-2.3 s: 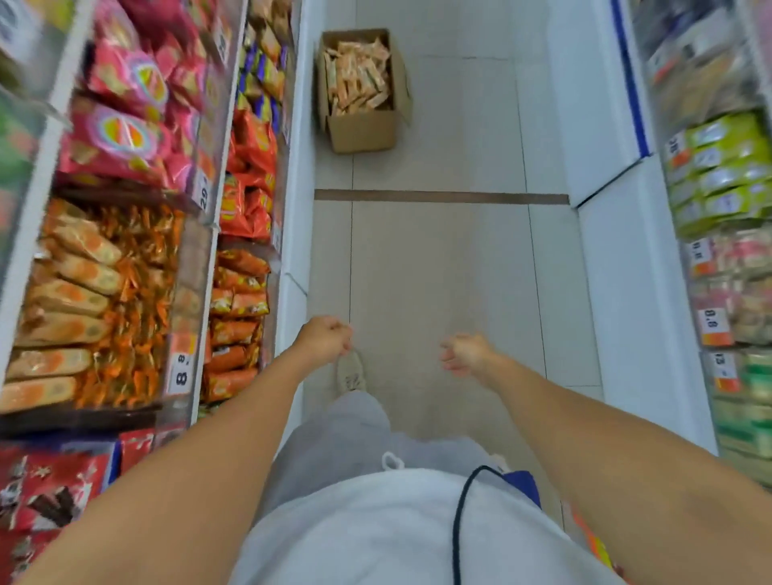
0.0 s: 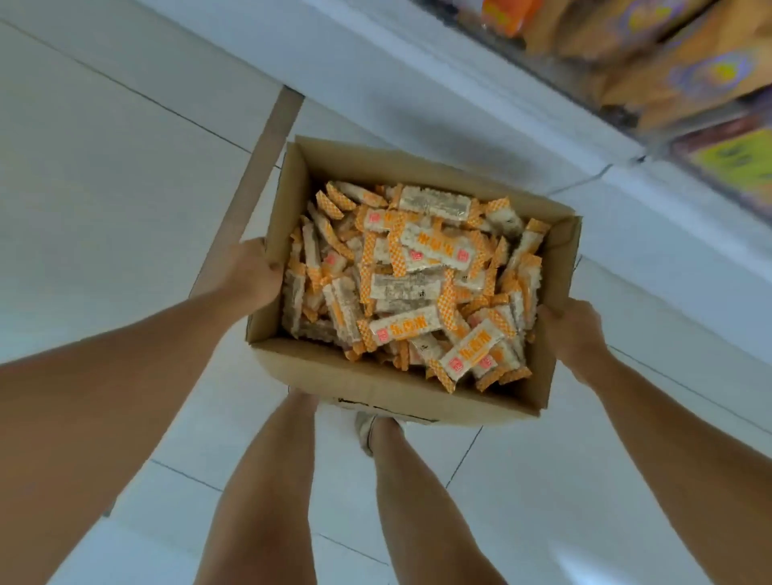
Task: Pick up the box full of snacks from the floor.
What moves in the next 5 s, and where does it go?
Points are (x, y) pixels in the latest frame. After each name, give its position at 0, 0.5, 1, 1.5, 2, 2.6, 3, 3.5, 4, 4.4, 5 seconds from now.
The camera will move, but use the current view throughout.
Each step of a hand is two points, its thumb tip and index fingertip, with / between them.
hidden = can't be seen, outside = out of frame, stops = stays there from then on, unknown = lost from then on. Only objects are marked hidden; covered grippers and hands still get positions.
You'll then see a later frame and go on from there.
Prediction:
cardboard box of snack bars: (413, 283) hidden hidden hidden hidden hidden hidden hidden outside outside outside

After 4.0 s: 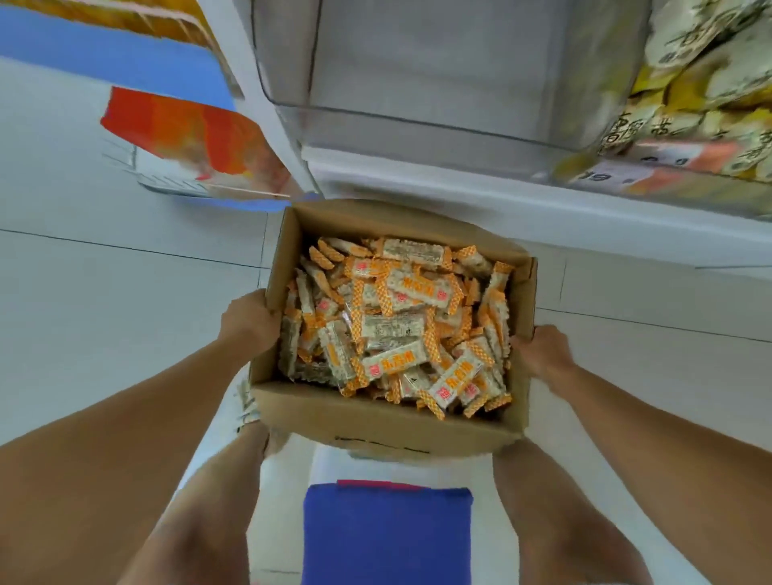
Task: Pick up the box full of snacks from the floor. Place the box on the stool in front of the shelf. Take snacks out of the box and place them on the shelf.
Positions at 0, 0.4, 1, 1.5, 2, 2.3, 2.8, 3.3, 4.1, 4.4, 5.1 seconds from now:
cardboard box of snack bars: (393, 328) (402, 278) (408, 233) stops
bunch of orange-and-white snack bars: hidden hidden hidden hidden hidden hidden (453, 270) (447, 256) (467, 139) (438, 62) (456, 25)
left hand: (274, 305)/(274, 309) (305, 278)/(295, 283) (403, 258)/(387, 250) (384, 315)/(369, 251) (381, 290)/(366, 264) (383, 298)/(370, 274) (396, 247)/(379, 267) (444, 231)/(433, 233) (526, 100)/(501, 79) outside outside
right hand: (513, 337)/(521, 354) (497, 295)/(503, 308) (442, 295)/(420, 240) (452, 336)/(438, 266) (430, 292)/(428, 253) (420, 300)/(421, 249) (451, 286)/(473, 276) (444, 264)/(441, 259) (518, 61)/(423, 92) (437, 144)/(473, 22) (457, 84)/(472, 16)

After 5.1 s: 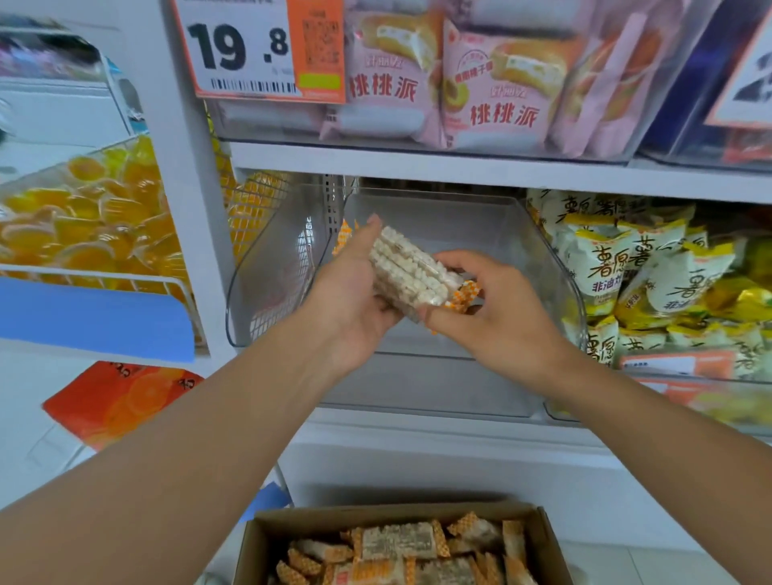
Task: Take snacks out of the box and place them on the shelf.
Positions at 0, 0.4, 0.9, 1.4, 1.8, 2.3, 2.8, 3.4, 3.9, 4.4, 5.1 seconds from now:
bunch of orange-and-white snack bars: (408, 271) (389, 284) (334, 265) (342, 266) stops
bunch of orange-and-white snack bars: hidden hidden hidden hidden hidden hidden hidden outside (459, 491) (451, 326) (425, 296)
left hand: (384, 223)/(403, 242) (357, 238)/(356, 248) (347, 312)/(321, 341) (350, 313)/(344, 323) (350, 313)/(345, 319) (415, 457)/(380, 470) outside outside (385, 448)/(408, 451) (461, 364)/(448, 278) (416, 336)/(385, 237)
right hand: (418, 310)/(420, 269) (384, 305)/(389, 280) (341, 277)/(339, 258) (337, 272)/(343, 255) (343, 258)/(350, 239) (446, 461)/(461, 494) outside outside outside/(508, 512) (480, 336)/(468, 279) (448, 304)/(447, 277)

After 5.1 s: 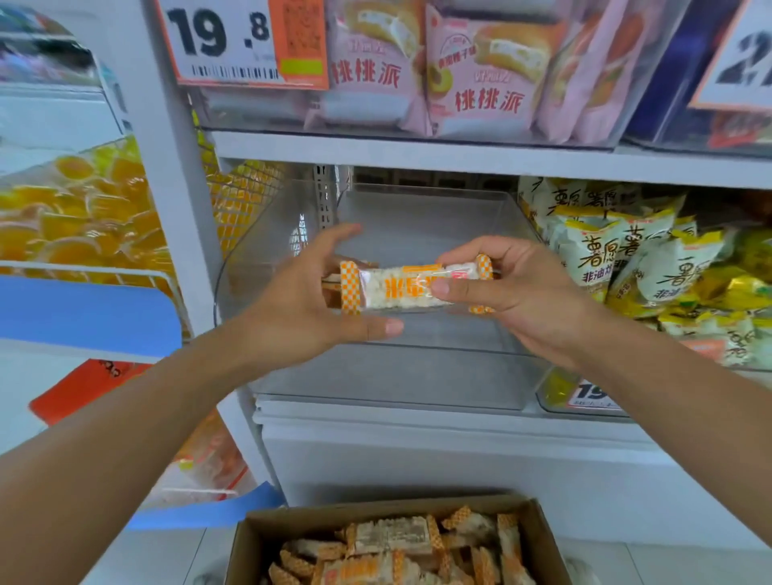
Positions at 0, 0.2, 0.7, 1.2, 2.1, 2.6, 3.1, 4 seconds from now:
bunch of orange-and-white snack bars: (414, 286) (406, 291) (355, 315) (342, 293) (348, 295) (355, 300) (349, 293) (340, 289)
left hand: (404, 325)/(374, 228) (379, 294)/(375, 261) (315, 302)/(305, 311) (317, 298)/(316, 287) (316, 294)/(313, 270) (307, 294)/(312, 273) (304, 284)/(302, 269) (315, 306)/(311, 313)
right hand: (436, 292)/(435, 267) (417, 309)/(420, 259) (356, 331)/(360, 291) (345, 310)/(351, 281) (339, 317)/(361, 288) (378, 290)/(382, 279) (362, 292)/(369, 277) (355, 312)/(369, 258)

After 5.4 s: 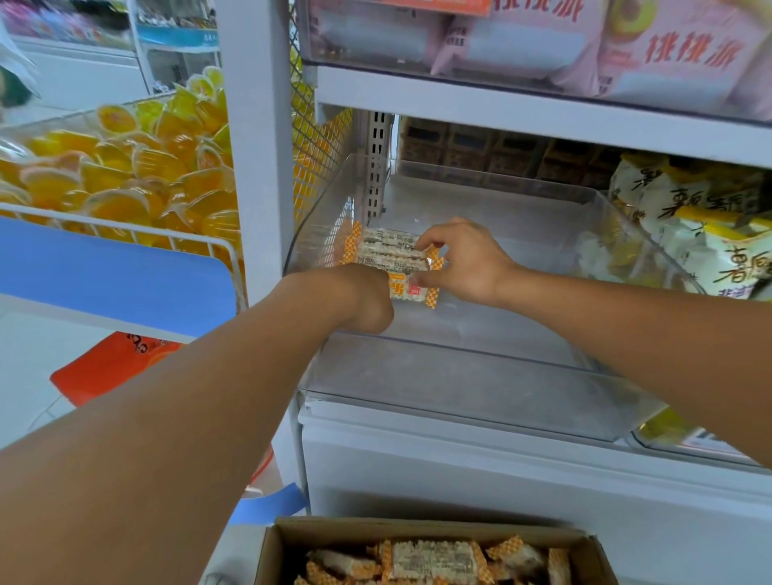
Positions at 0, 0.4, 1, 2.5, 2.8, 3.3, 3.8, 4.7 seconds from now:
bunch of orange-and-white snack bars: hidden hidden hidden outside (564, 501) (513, 304) (487, 265) (501, 290)
left hand: (383, 303)/(380, 280) (389, 283)/(386, 273) outside outside (580, 496)/(549, 513) (606, 324)/(581, 317) (565, 274)/(552, 273) (517, 329)/(488, 175)
right hand: (406, 280)/(416, 246) (435, 247)/(444, 228) outside outside outside/(583, 559) (557, 456)/(565, 337) (518, 355)/(518, 300) (537, 298)/(525, 269)

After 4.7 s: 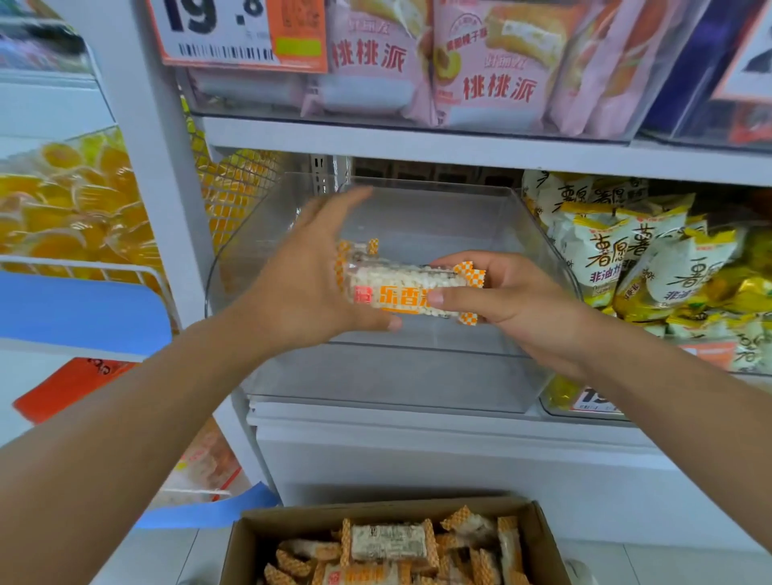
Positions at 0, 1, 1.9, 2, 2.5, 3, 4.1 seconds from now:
bunch of orange-and-white snack bars: (410, 289) (353, 303) (342, 310) (342, 311) (320, 307) stops
left hand: (408, 323)/(379, 192) (295, 230)/(310, 226) (297, 293)/(303, 300) (295, 295)/(302, 301) (409, 418)/(370, 435) outside outside/(353, 568)
right hand: (425, 296)/(424, 270) (357, 318)/(358, 278) (346, 329)/(360, 297) (352, 320)/(368, 287) (459, 412)/(466, 457) outside/(500, 576) outside/(502, 553)

